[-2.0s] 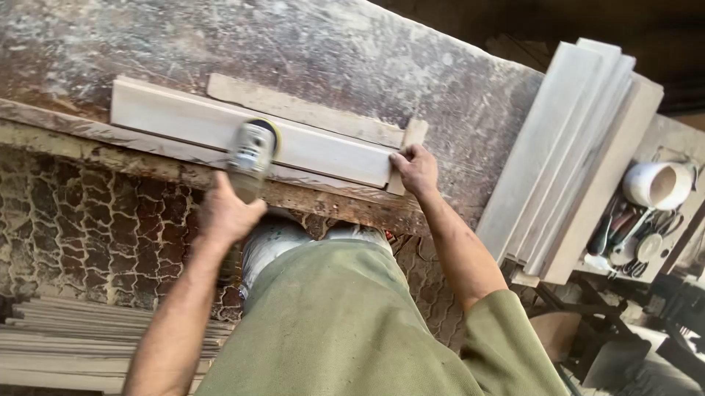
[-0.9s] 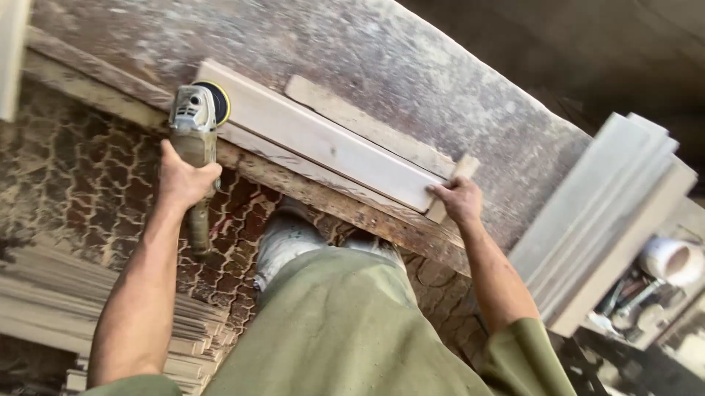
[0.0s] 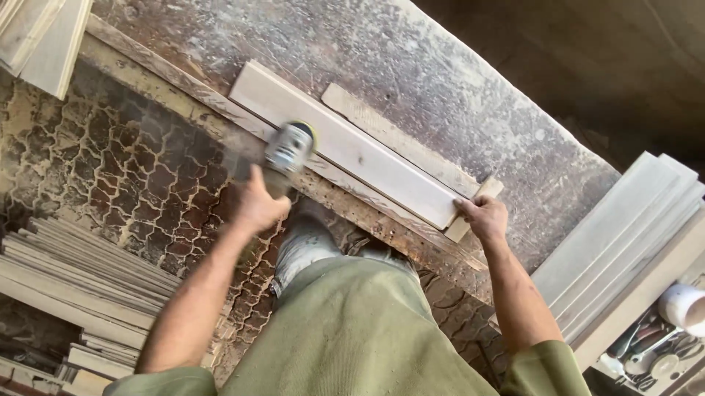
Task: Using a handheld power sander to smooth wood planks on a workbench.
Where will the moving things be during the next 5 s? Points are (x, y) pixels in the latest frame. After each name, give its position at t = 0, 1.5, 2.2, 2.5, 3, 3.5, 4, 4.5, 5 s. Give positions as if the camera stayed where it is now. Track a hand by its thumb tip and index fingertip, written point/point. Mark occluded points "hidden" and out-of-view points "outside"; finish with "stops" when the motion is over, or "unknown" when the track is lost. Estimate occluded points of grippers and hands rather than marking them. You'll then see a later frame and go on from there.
handheld power sander: (282, 163) (171, 172) (176, 251) (184, 248) (201, 241) (219, 234) (244, 259) (221, 255) (206, 114)
pale wooden plank: (347, 147) (342, 144) (217, 66) outside hidden hidden hidden hidden hidden
pale wooden plank: (604, 229) (604, 229) (604, 229) (604, 229) (604, 229) (590, 250) (467, 177) (327, 128) (340, 141)
left hand: (281, 200)/(259, 171) (192, 195)/(174, 179) (184, 256)/(186, 263) unknown
right hand: (456, 204)/(464, 210) (293, 127)/(306, 91) (206, 48)/(225, 56) outside (274, 93)/(280, 91) (534, 265)/(587, 279) (479, 224)/(482, 223) (347, 142)/(361, 128) (417, 213)/(422, 194)

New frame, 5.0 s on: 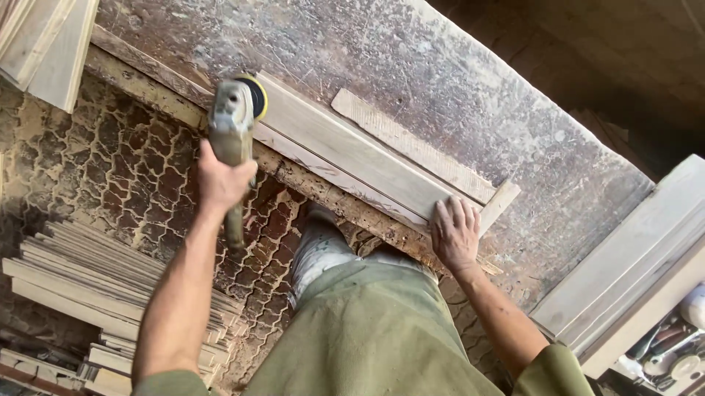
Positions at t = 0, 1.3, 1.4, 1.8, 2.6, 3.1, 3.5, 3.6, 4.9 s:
handheld power sander: (232, 134) (250, 134) (207, 123) (170, 232) (215, 239) (200, 230) (195, 146) (191, 120) (423, 228)
pale wooden plank: (358, 154) (351, 149) (339, 141) (285, 134) (325, 111) (327, 129) (328, 149) (329, 151) (348, 144)
left hand: (251, 167)/(230, 145) (265, 172)/(244, 147) (241, 161)/(214, 143) (189, 254)/(177, 237) (231, 260)/(221, 250) (222, 251)/(208, 235) (214, 181)/(192, 162) (209, 158)/(189, 136) (411, 259)/(399, 227)
right hand: (431, 218)/(436, 200) (448, 202)/(462, 189) (429, 194)/(440, 181) (244, 102)/(259, 86) (419, 170)/(412, 171) (334, 149)/(354, 122) (368, 193)/(378, 167) (390, 205)/(398, 185) (453, 253)/(459, 246)

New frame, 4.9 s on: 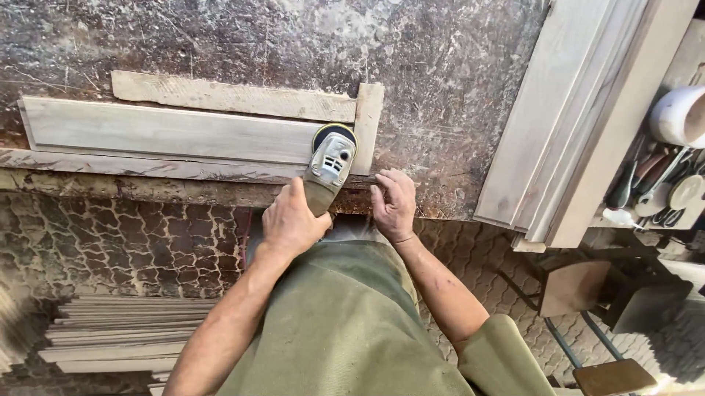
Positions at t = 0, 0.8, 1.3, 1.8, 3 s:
handheld power sander: (326, 176) (155, 170) (161, 165) (56, 170) (155, 194)
pale wooden plank: (182, 132) (195, 144) (193, 139) (176, 134) (166, 136)
left hand: (325, 214)/(301, 187) (176, 209)/(142, 189) (174, 207)/(147, 189) (93, 203)/(48, 192) (178, 230)/(148, 213)
right hand: (372, 186)/(375, 176) (350, 152)/(373, 152) (364, 150)/(385, 153) (369, 129)/(385, 147) (354, 129)/(373, 140)

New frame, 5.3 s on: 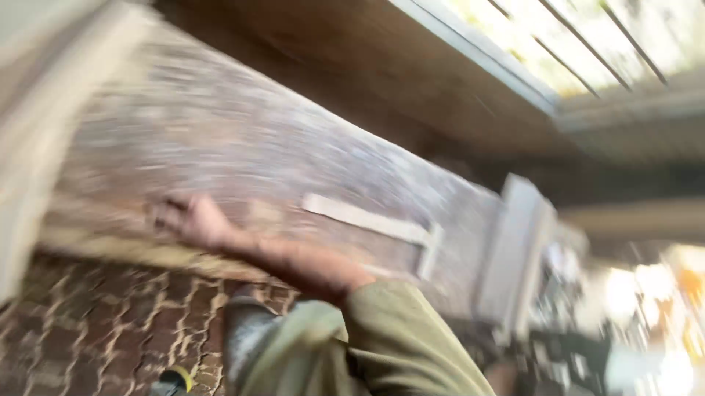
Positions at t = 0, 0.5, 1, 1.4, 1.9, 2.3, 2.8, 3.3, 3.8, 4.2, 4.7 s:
handheld power sander: hidden hidden (269, 360) (298, 393) outside (272, 335) (303, 250) (429, 261) (345, 248) (357, 247) (437, 268)
pale wooden plank: (501, 247) (516, 220) (522, 233) (459, 240) (359, 235) (349, 234) (363, 236) (352, 228) (366, 235) (372, 232) (366, 234)
right hand: (153, 215)/(154, 210) (478, 255)/(500, 256) (501, 251)/(497, 254) (434, 272)/(420, 260) (412, 260)/(409, 240) (415, 261)/(412, 244) (434, 267)/(435, 256) (447, 273)/(446, 266) (435, 258)/(439, 258) (439, 260)/(441, 261) (443, 254)/(443, 250)

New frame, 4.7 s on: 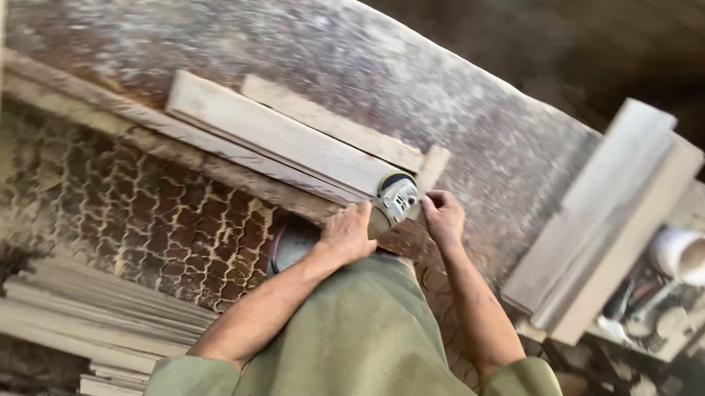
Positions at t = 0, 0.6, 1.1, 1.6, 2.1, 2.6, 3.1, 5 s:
handheld power sander: (389, 207) (146, 150) (355, 207) (235, 170) (243, 174) (364, 216) (120, 166) hidden
pale wooden plank: (289, 141) (290, 149) (287, 139) (284, 139) (282, 137) (287, 142) (255, 152) hidden
left hand: (371, 241)/(359, 210) (181, 184)/(138, 164) (342, 244)/(329, 209) (240, 210)/(217, 182) (253, 213)/(229, 188) (349, 251)/(339, 219) (142, 193)/(124, 179) unknown
right hand: (421, 199)/(427, 195) (412, 189)/(422, 191) (409, 183)/(420, 187) (410, 178)/(422, 182) (410, 178)/(418, 182) (410, 174)/(424, 179) (325, 157)/(333, 140) (454, 196)/(484, 196)

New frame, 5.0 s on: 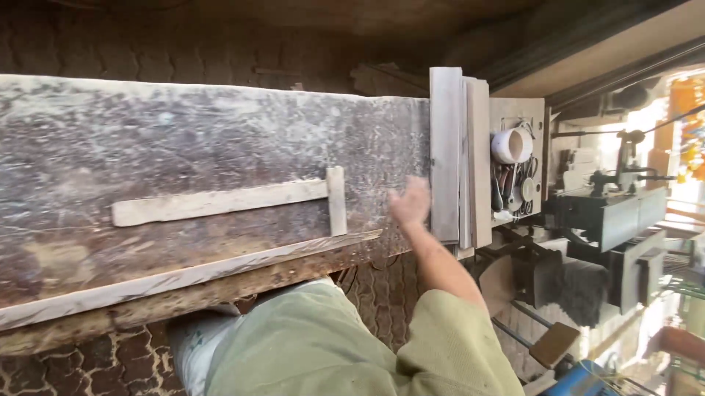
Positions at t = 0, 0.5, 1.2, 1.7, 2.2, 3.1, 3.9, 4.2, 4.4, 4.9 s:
handheld power sander: hidden hidden outside outside (61, 384) (318, 257) (320, 251) (316, 250) (339, 246) (327, 256)
pale wooden plank: (445, 154) (445, 128) (441, 142) (185, 259) (206, 249) stops
right hand: (389, 191)/(406, 179) (427, 179)/(451, 163) (415, 166)/(424, 166) (222, 254)/(220, 222) (316, 237)/(306, 230) (370, 237)/(373, 216) (380, 236)/(383, 215) (381, 234)/(383, 214) (381, 232)/(383, 212) (374, 221)/(377, 204)

